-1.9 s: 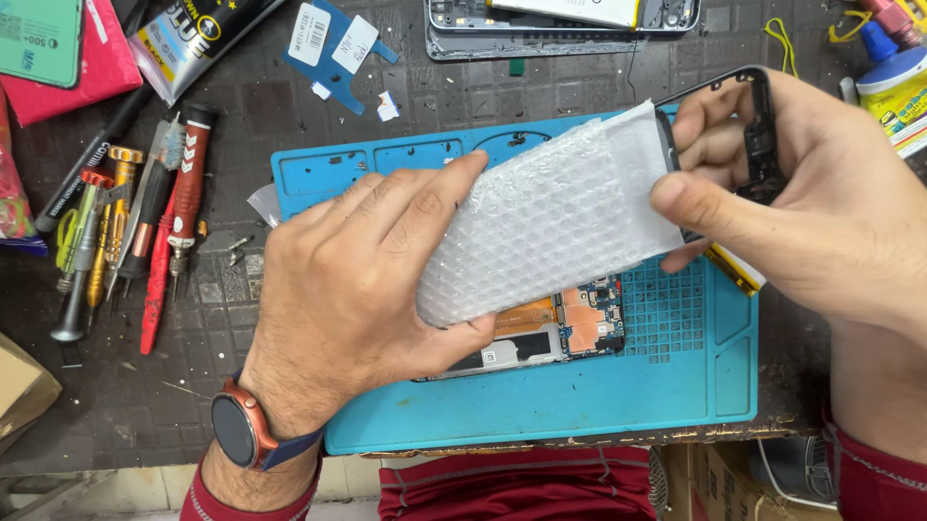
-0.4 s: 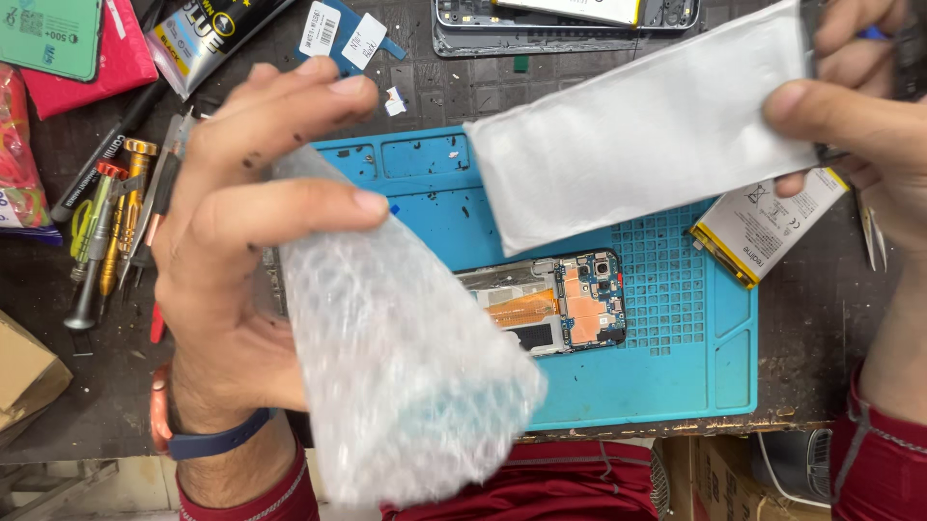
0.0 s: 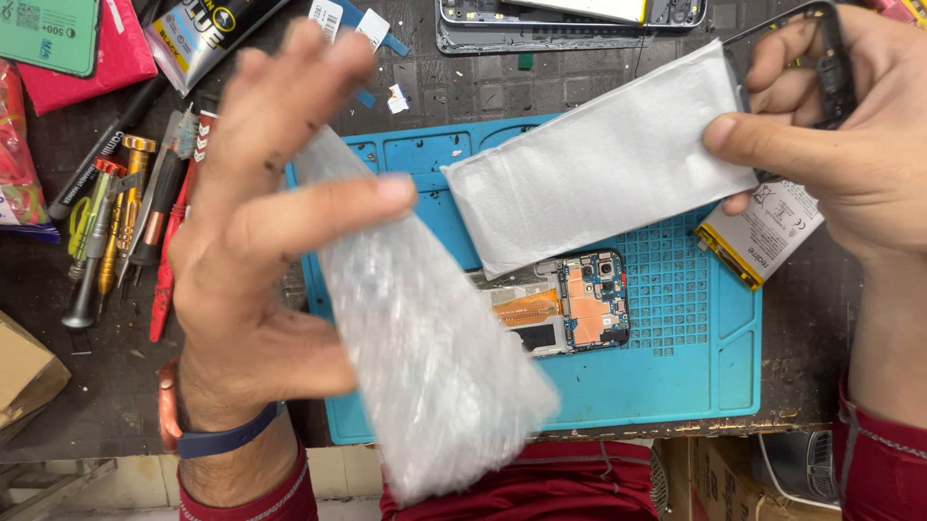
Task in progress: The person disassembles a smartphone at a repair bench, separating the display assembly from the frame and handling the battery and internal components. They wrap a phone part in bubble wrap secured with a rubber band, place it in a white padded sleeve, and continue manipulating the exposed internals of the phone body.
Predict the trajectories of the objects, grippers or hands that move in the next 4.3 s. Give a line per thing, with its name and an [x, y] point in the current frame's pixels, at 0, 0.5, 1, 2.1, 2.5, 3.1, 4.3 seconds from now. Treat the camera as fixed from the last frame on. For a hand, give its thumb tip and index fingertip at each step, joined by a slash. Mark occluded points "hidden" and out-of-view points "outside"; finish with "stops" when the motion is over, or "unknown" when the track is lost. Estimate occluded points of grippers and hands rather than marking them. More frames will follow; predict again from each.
clear bubble wrap pouch: [427, 340] [182, 12] stops
phone panel in white foam sleeve: [597, 166] [568, 175] [549, 183] [511, 186] [493, 189] [470, 205] [360, 148]
black phone midframe: [804, 65] [763, 79] [726, 93] [663, 126] [641, 146] [591, 175] [573, 148]
left hand: [450, 292]/[373, 170] [358, 196]/[178, 52] [503, 275]/[493, 118] [462, 274]/[451, 117] [444, 269]/[438, 128] [462, 277]/[451, 132] [363, 239]/[297, 65]
right hand: [719, 118]/[757, 80] [681, 144]/[716, 97] [663, 140]/[681, 119] [701, 94]/[690, 70] [719, 89]/[708, 65] [689, 95]/[650, 106] [690, 85]/[659, 89]

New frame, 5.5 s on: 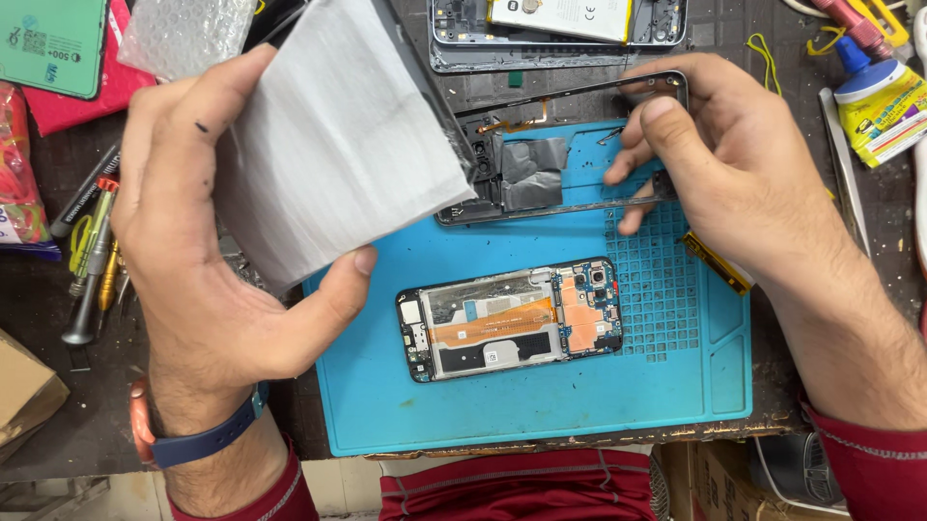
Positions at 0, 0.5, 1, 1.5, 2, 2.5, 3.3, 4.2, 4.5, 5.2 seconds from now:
phone panel in white foam sleeve: [340, 145] [357, 151] [369, 156] [373, 156] [374, 158] [378, 165] [400, 164] [415, 166] [429, 185] [473, 233]
black phone midframe: [558, 162] [554, 164] [552, 168] [547, 161] [552, 159] [550, 161] [558, 126] stops
left hand: [356, 245]/[261, 85] [368, 245]/[282, 88] [372, 247]/[296, 86] [375, 248]/[298, 90] [373, 248]/[299, 88] [383, 254]/[317, 84] [397, 259]/[341, 90] [402, 256]/[350, 89] [420, 266]/[384, 110] [453, 297]/[441, 150]
right hand: [651, 103]/[623, 88] [663, 111]/[645, 71] [633, 229]/[623, 200] [634, 220]/[629, 194] [627, 235]/[630, 214] [635, 216]/[646, 191] [560, 229]/[566, 189] [546, 227]/[559, 198] [576, 199]/[586, 175] [593, 223]/[593, 231]

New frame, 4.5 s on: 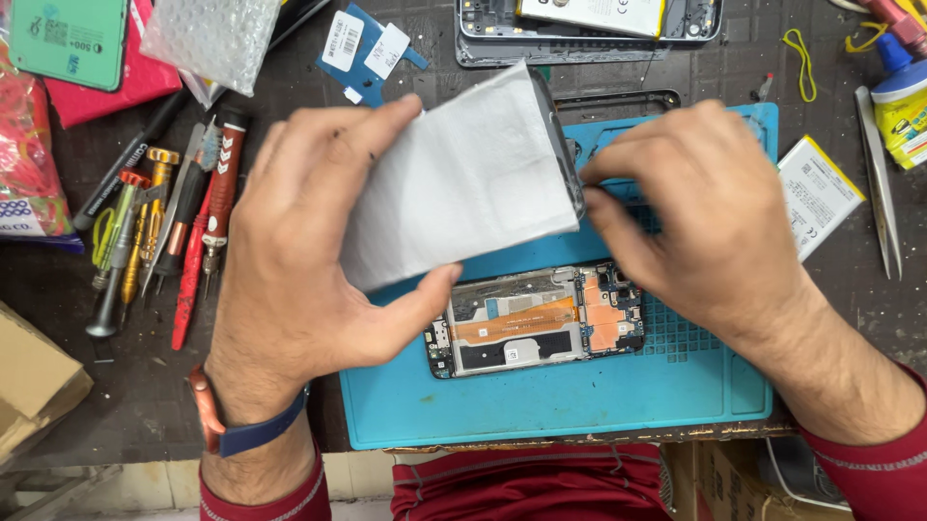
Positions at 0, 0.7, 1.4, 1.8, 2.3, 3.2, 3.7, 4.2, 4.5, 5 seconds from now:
phone panel in white foam sleeve: [452, 181] [494, 229] [520, 226] [574, 149] [579, 170] [581, 165] [600, 160] [590, 312] [540, 279] [556, 301]
left hand: [441, 263]/[412, 106] [473, 294]/[466, 147] [468, 313]/[482, 158] [412, 201]/[408, 144] [427, 212]/[418, 220] [426, 218]/[427, 213] [416, 206]/[426, 157] [458, 243]/[486, 237] [461, 251]/[487, 250] [450, 239]/[473, 238]
right hand: [598, 196]/[610, 172] [615, 221]/[614, 228] [641, 198]/[645, 207] [745, 106]/[730, 129] [740, 118]/[728, 139] [764, 98]/[740, 115] [770, 179]/[771, 87] [659, 260]/[729, 233] [615, 323]/[699, 292] [771, 298]/[757, 159]

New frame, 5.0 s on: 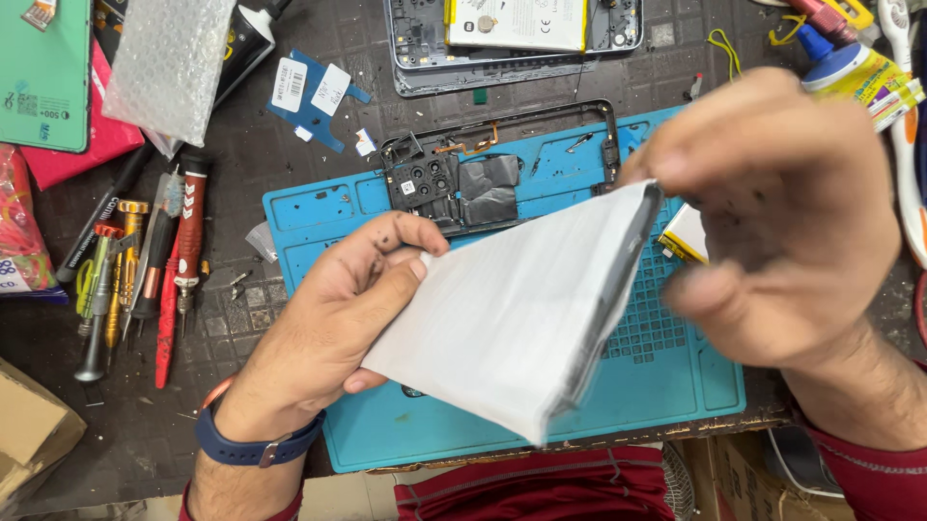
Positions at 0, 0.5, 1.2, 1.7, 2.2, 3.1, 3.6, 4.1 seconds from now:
phone panel in white foam sleeve: [514, 311] [503, 242] [508, 215] [497, 209] [631, 43] [650, 15] [642, 6] [624, 1]
left hand: [418, 258]/[442, 255] [351, 210]/[352, 184] [370, 216]/[348, 169] [354, 211]/[322, 164] [373, 224]/[337, 191] [509, 329]/[492, 281] [501, 320]/[496, 286] [493, 308]/[486, 287]
right hand: [692, 294]/[677, 158] [655, 169]/[629, 134] [653, 131]/[652, 99] [651, 132]/[648, 93] [814, 10]/[771, 42] outside outside [783, 11]/outside

